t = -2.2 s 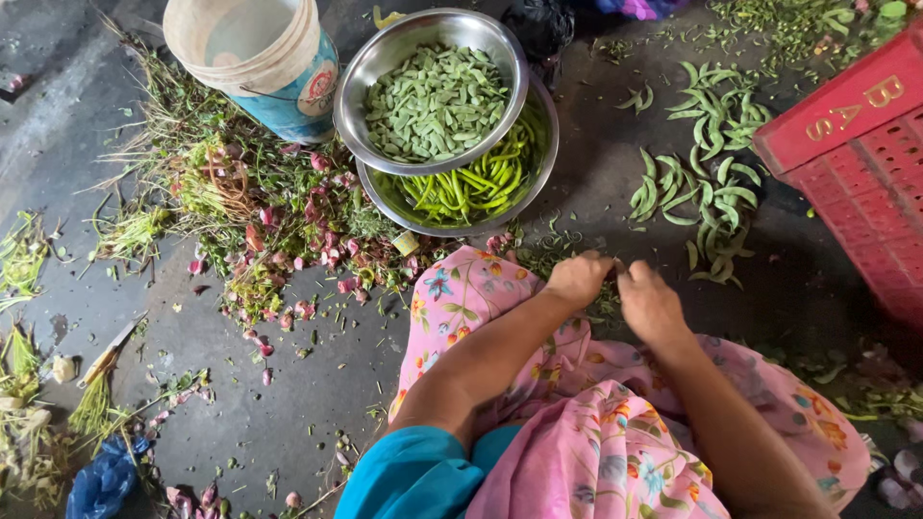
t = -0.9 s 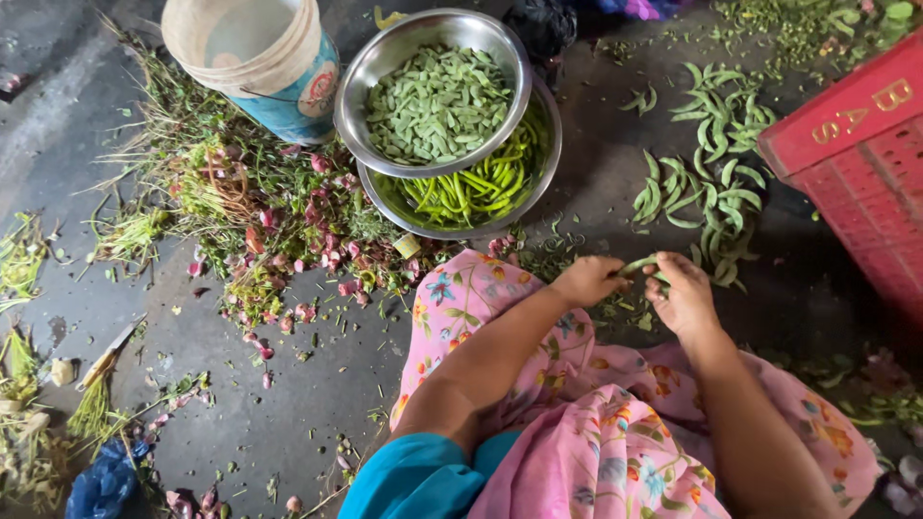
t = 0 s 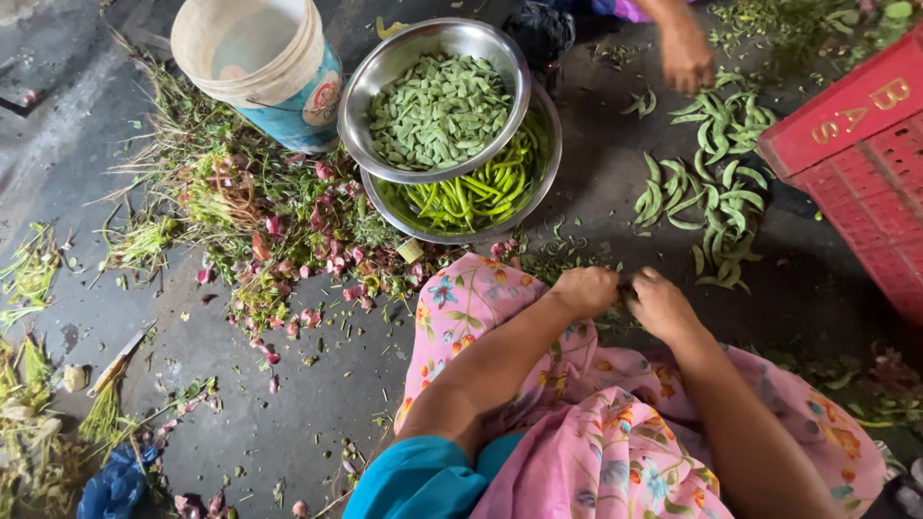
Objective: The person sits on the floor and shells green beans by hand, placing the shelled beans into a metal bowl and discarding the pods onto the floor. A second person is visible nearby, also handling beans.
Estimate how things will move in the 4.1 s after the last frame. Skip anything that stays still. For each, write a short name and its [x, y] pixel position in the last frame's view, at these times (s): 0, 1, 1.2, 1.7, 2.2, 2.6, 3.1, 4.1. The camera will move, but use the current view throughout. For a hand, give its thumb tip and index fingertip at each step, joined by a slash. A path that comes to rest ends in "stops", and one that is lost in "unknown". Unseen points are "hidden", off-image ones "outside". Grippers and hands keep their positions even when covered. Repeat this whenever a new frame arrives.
green bean pod: [625, 287] [639, 277] [629, 282] [668, 279] [652, 302] [636, 297] [631, 286] [644, 317]
left hand: [614, 295]/[610, 289] [630, 287]/[635, 269] [610, 294]/[621, 283] [629, 265]/[637, 270] [641, 292]/[633, 250] [646, 289]/[639, 255] [617, 285]/[619, 272] [630, 312]/[635, 306]
right hand: [631, 301]/[637, 293] [648, 286]/[651, 280] [636, 297]/[640, 288] [669, 267]/[665, 271] [650, 276]/[644, 275] [631, 297]/[627, 279] [631, 290]/[641, 287] [650, 321]/[654, 315]

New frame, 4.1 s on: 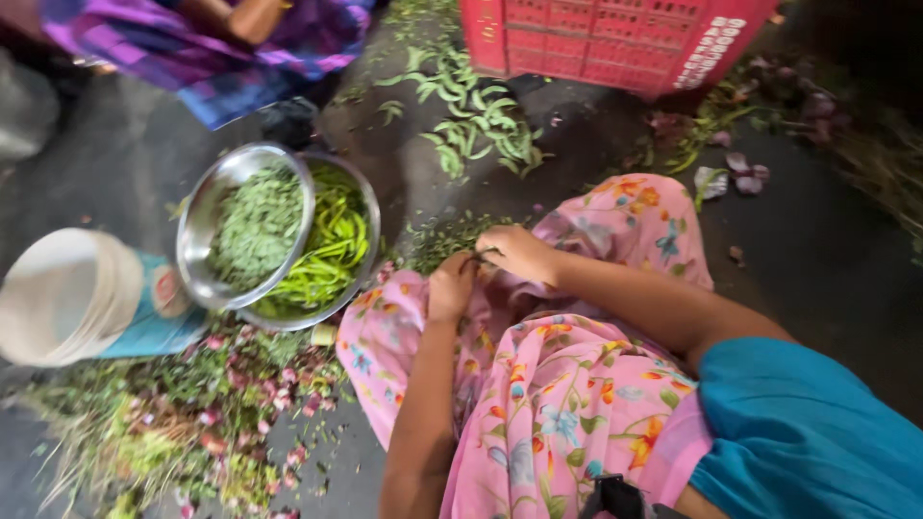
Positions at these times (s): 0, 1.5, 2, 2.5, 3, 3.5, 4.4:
handful of green bean pods: [456, 141] [456, 141] [456, 141] [475, 144] [462, 143] [400, 223] [402, 219]
left hand: [472, 262]/[473, 254] [489, 237]/[488, 232] [499, 246]/[497, 247] [493, 245]/[493, 246] [447, 212]/[456, 207] [387, 208]/[395, 206] [420, 204]/[417, 204]
right hand: [483, 256]/[481, 251] [456, 232]/[454, 225] [329, 214]/[327, 181] [480, 164]/[475, 155] [473, 156]/[469, 145] [427, 211]/[422, 201] [418, 182]/[412, 171]

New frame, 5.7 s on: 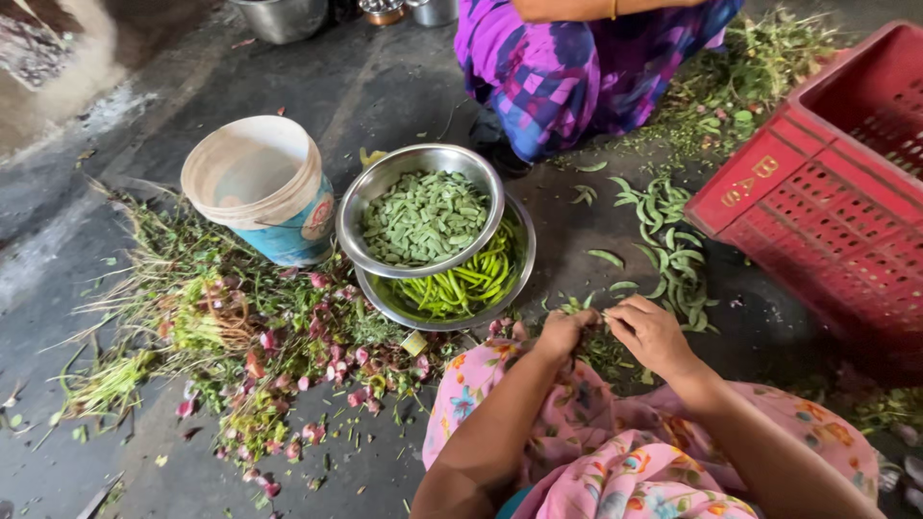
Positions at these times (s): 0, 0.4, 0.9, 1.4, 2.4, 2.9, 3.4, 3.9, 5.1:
handful of green bean pods: [575, 307] [589, 315] [584, 299] [586, 303] [584, 306] [599, 316] [593, 308] [594, 304] [580, 305]
left hand: [594, 314]/[598, 320] [607, 321]/[604, 322] [606, 302]/[608, 312] [605, 315]/[604, 304] [601, 320]/[598, 316] [614, 324]/[609, 322] [611, 316]/[612, 313] [611, 315]/[608, 311] [591, 316]/[579, 315]
right hand: [608, 322]/[609, 314] [621, 309]/[617, 303] [625, 294]/[624, 292] [616, 305]/[611, 305] [651, 295]/[648, 293] [627, 305]/[623, 309] [622, 309]/[618, 308] [616, 329]/[623, 324] [612, 315]/[612, 315]

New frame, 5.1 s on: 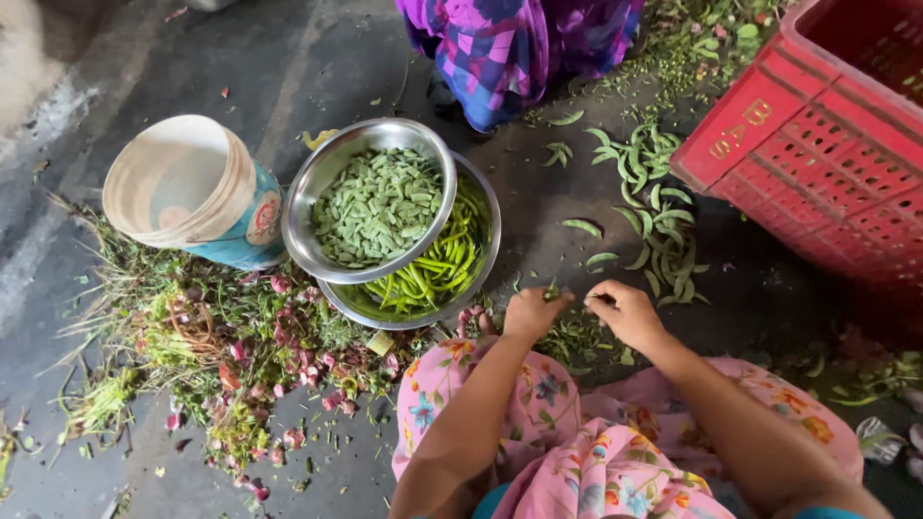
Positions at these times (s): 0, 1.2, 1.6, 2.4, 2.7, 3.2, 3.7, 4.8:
handful of green bean pods: [552, 293] [553, 285] [559, 288] [565, 306] [569, 304] [561, 303] [555, 301] [553, 297]
left hand: [568, 301]/[558, 299] [578, 299]/[571, 284] [570, 297]/[570, 295] [576, 310]/[573, 320] [578, 325]/[582, 316] [579, 310]/[582, 305] [566, 308]/[561, 305] [564, 317]/[572, 304]

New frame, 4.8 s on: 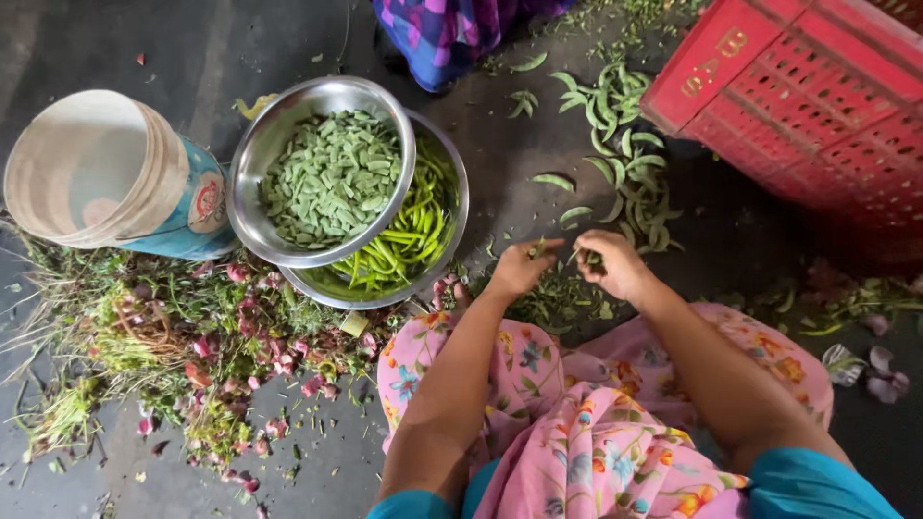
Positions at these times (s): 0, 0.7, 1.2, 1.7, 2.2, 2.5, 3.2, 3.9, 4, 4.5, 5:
handful of green bean pods: [537, 251] [551, 280] [535, 257] [543, 263] [534, 262] [523, 256] [545, 261] [558, 274] [559, 276] [550, 264] [547, 259]
left hand: [550, 269]/[557, 255] [557, 287]/[552, 277] [560, 262]/[560, 255] [554, 267]/[554, 259] [551, 261]/[550, 265] [545, 251]/[546, 259] [557, 263]/[558, 252] [553, 277]/[555, 269] [553, 280]/[555, 273] [556, 272]/[548, 272] [562, 267]/[562, 269]
right hand: [586, 249]/[584, 257] [570, 285]/[572, 278] [605, 235]/[603, 251] [574, 262]/[574, 251] [573, 267]/[571, 264] [568, 275]/[560, 272] [570, 272]/[578, 263] [577, 283]/[578, 278] [577, 285]/[580, 280] [567, 283]/[575, 279] [603, 231]/[604, 243]

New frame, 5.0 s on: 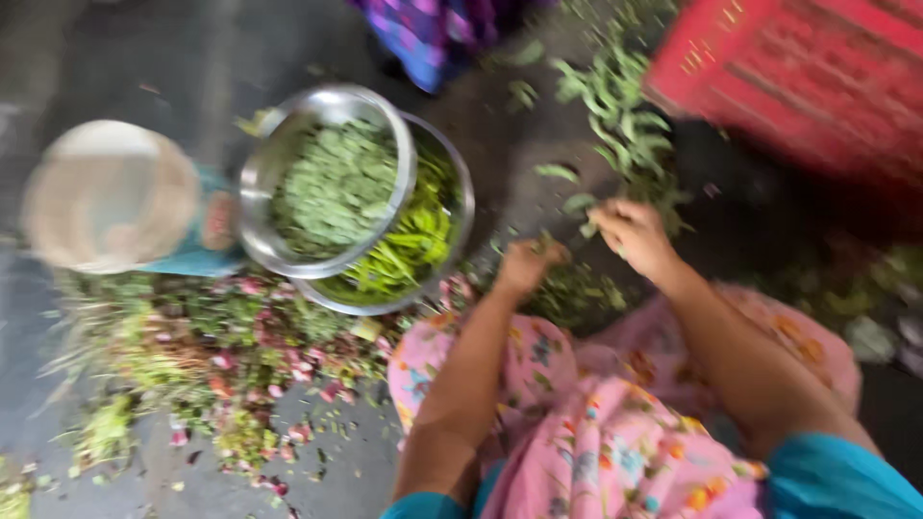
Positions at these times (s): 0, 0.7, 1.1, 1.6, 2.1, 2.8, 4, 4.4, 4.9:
handful of green bean pods: [542, 244] [544, 246] [559, 256] [538, 243] [548, 241] [546, 240] [553, 236] [550, 234] [531, 223]
green bean pod: [591, 226] [577, 232] [569, 245] [612, 228] [568, 244] [578, 247] [569, 244] [627, 232] hidden
left hand: [558, 250]/[559, 252] [566, 245]/[565, 239] [562, 264]/[558, 254] [559, 246]/[564, 251] [563, 244]/[566, 247] [573, 251]/[557, 236] [565, 249]/[561, 254] [563, 236]/[555, 233] [548, 222]/[556, 220]
right hand: [595, 210]/[597, 222] [584, 227]/[581, 226] [579, 267]/[581, 262] [612, 212]/[611, 214] [574, 251]/[583, 250] [574, 262]/[585, 246] [575, 251]/[581, 248] [606, 206]/[603, 209] [466, 201]/[462, 172]

